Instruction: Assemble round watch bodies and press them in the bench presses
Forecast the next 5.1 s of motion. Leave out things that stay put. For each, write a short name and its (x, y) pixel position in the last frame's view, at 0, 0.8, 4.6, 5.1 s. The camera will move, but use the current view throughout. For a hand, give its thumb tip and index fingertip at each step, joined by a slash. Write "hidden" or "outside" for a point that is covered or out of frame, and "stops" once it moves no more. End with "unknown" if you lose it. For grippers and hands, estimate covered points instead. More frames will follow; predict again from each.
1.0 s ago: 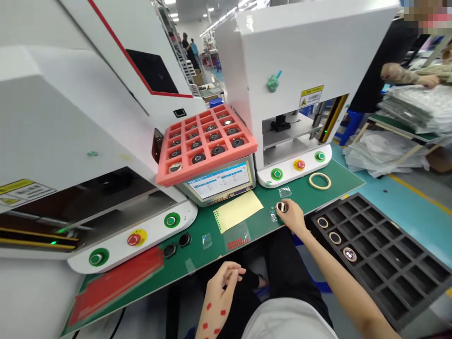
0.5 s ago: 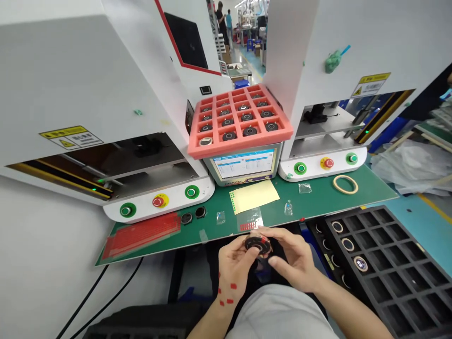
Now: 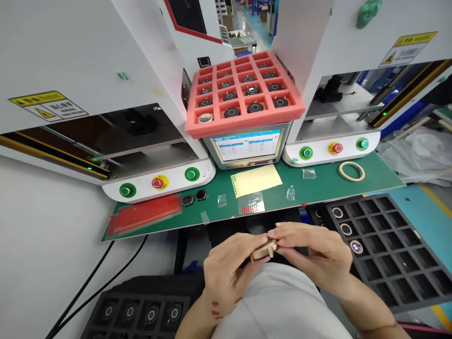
rose-gold round watch body: (263, 250) (268, 260) hidden hidden
left hand: (265, 257)/(270, 243) (265, 265)/(275, 251) outside outside
right hand: (279, 249)/(276, 247) (283, 258)/(280, 248) unknown

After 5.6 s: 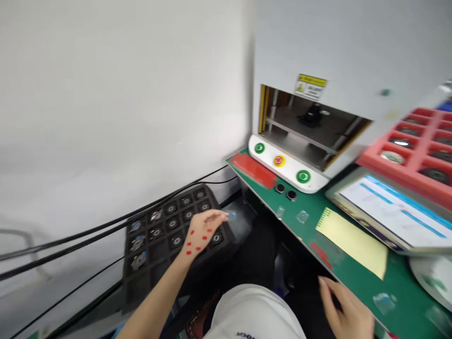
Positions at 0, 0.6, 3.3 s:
clear protective film with blue tab: (231, 216) (331, 284) (355, 274)
clear protective film with blue tab: (155, 216) hidden (171, 209)
left hand: (224, 215)/(224, 217) (332, 281)/(329, 273) (172, 205)/(174, 208)
right hand: (318, 283)/(309, 279) (337, 283)/(333, 292) unknown

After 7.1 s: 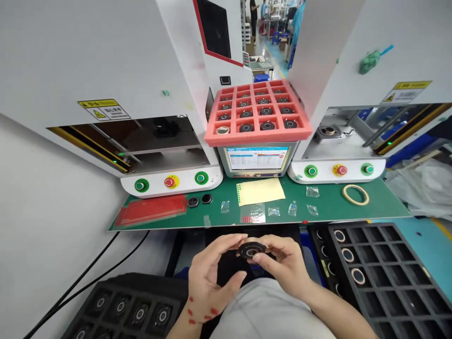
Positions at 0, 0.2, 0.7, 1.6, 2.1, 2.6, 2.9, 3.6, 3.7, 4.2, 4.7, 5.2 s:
rose-gold round watch body: (252, 250) (253, 249) (236, 254) hidden (179, 242) (227, 257) (228, 251) (228, 250) (229, 252) (216, 244) (211, 246) (203, 252)
left hand: (242, 265)/(241, 236) (244, 275)/(246, 234) (259, 265)/(246, 229) (228, 228)/(204, 217) (228, 228)/(203, 212) (250, 281)/(242, 243) (249, 276)/(244, 243) (247, 277)/(243, 246) (247, 280)/(243, 247) (237, 244)/(247, 245) (234, 241)/(247, 242) (241, 250)/(253, 245)
right hand: (252, 256)/(248, 253) (257, 253)/(251, 253) (250, 254)/(241, 263) (229, 273)/(225, 275) (239, 285)/(231, 293) (247, 270)/(252, 273) (247, 269)/(252, 272) (242, 268)/(252, 267) (243, 267)/(257, 257) (276, 229)/(274, 243) (270, 238)/(270, 246) (249, 248)/(243, 234)

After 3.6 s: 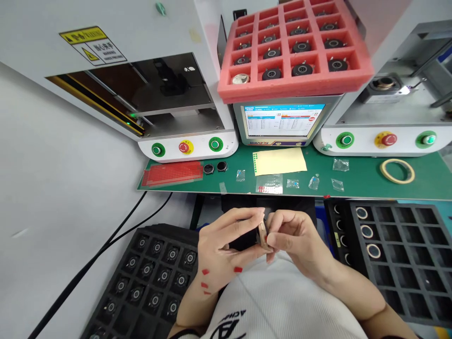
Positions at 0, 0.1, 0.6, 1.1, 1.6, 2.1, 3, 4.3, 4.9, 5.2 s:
rose-gold round watch body: (264, 234) (264, 235) (260, 217) (261, 220) (264, 221) (268, 225) (277, 240) (272, 257) (272, 232) (286, 171)
left hand: (269, 248)/(269, 219) (269, 251)/(268, 220) (259, 214)/(269, 216) (255, 211)/(269, 213) (263, 221)/(276, 217) (269, 233)/(278, 219) (277, 247)/(285, 228) (261, 230)/(280, 262) (267, 214)/(275, 238) (258, 185)/(271, 189)
right hand: (265, 241)/(277, 240) (267, 241)/(281, 231) (307, 204)/(302, 218) (298, 213)/(297, 220) (273, 220)/(265, 205) (268, 226)/(259, 217) (283, 233)/(269, 231) (272, 284)/(290, 238) (269, 263)/(283, 226) (279, 180)/(286, 170)

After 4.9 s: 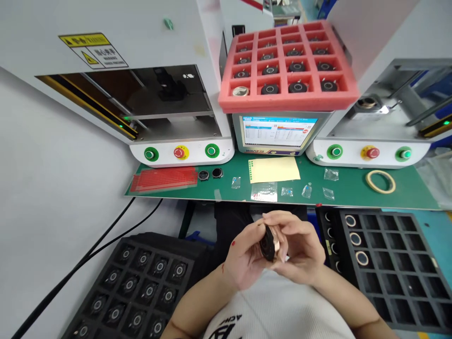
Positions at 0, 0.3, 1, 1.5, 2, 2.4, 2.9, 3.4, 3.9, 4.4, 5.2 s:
rose-gold round watch body: (270, 242) (282, 180) (282, 175) stops
rose-gold round watch body: (83, 331) (83, 331) (83, 331) (83, 331) (83, 331) (83, 331) (83, 331) outside (160, 258) (255, 239) (270, 267)
left hand: (266, 224)/(274, 249) (256, 194)/(267, 199) (220, 197)/(222, 228) (214, 207)/(222, 233) (216, 207)/(223, 232) (215, 204)/(222, 232) (115, 282)/(119, 291) (79, 330)/outside (175, 248)/(174, 252) (263, 240)/(265, 222) (278, 283)/(275, 245)
right hand: (267, 275)/(283, 237) (275, 190)/(282, 179) (232, 251)/(233, 248) (233, 248)/(232, 251) (237, 246)/(233, 244) (243, 250)/(237, 254) (263, 230)/(265, 229) (262, 224)/(267, 221) (248, 231)/(250, 221) (267, 232)/(268, 202) (276, 269)/(283, 277)

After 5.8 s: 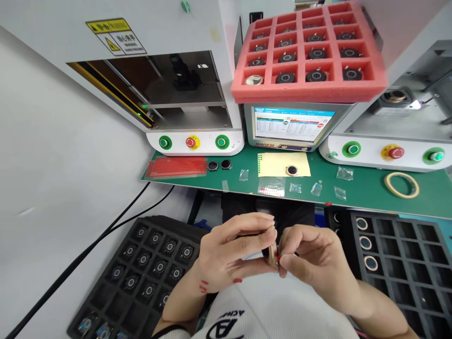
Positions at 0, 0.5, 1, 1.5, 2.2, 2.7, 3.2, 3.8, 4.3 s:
rose-gold round watch body: (273, 252) (274, 248) (249, 203) (260, 226) (262, 235) (273, 247) (253, 247) (247, 258) (247, 263)
left hand: (274, 265)/(281, 237) (272, 261)/(281, 240) (238, 199)/(252, 190) (255, 212)/(268, 218) (265, 231)/(275, 227) (274, 242)/(289, 230) (257, 219)/(271, 234) (250, 226)/(266, 260) (253, 235)/(265, 255)
right hand: (277, 258)/(288, 269) (273, 259)/(285, 265) (298, 221)/(300, 240) (293, 249)/(292, 258) (273, 236)/(257, 212) (275, 236)/(263, 235) (269, 264)/(279, 206) (265, 281)/(281, 250) (264, 284)/(293, 278)

